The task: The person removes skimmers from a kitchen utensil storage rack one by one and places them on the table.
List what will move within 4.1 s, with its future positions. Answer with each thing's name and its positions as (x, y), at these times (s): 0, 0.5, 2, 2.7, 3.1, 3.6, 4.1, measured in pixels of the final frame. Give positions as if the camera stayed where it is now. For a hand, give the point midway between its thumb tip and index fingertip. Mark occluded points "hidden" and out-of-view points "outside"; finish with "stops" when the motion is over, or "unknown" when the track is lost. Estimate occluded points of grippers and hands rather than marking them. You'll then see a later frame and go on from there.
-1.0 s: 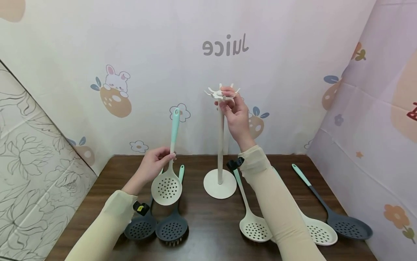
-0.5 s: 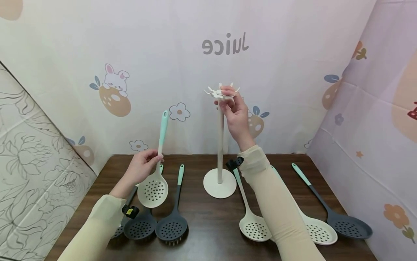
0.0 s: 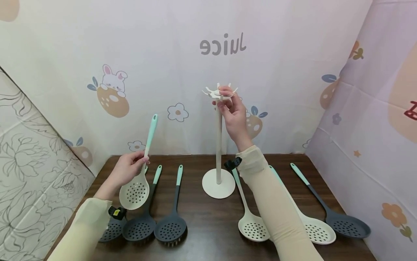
white skimmer with mint handle: (143, 168) (124, 174) (96, 195) (101, 197) (105, 196) stops
left hand: (153, 160) (136, 163) (106, 191) (112, 192) (116, 190) (116, 190) (119, 182)

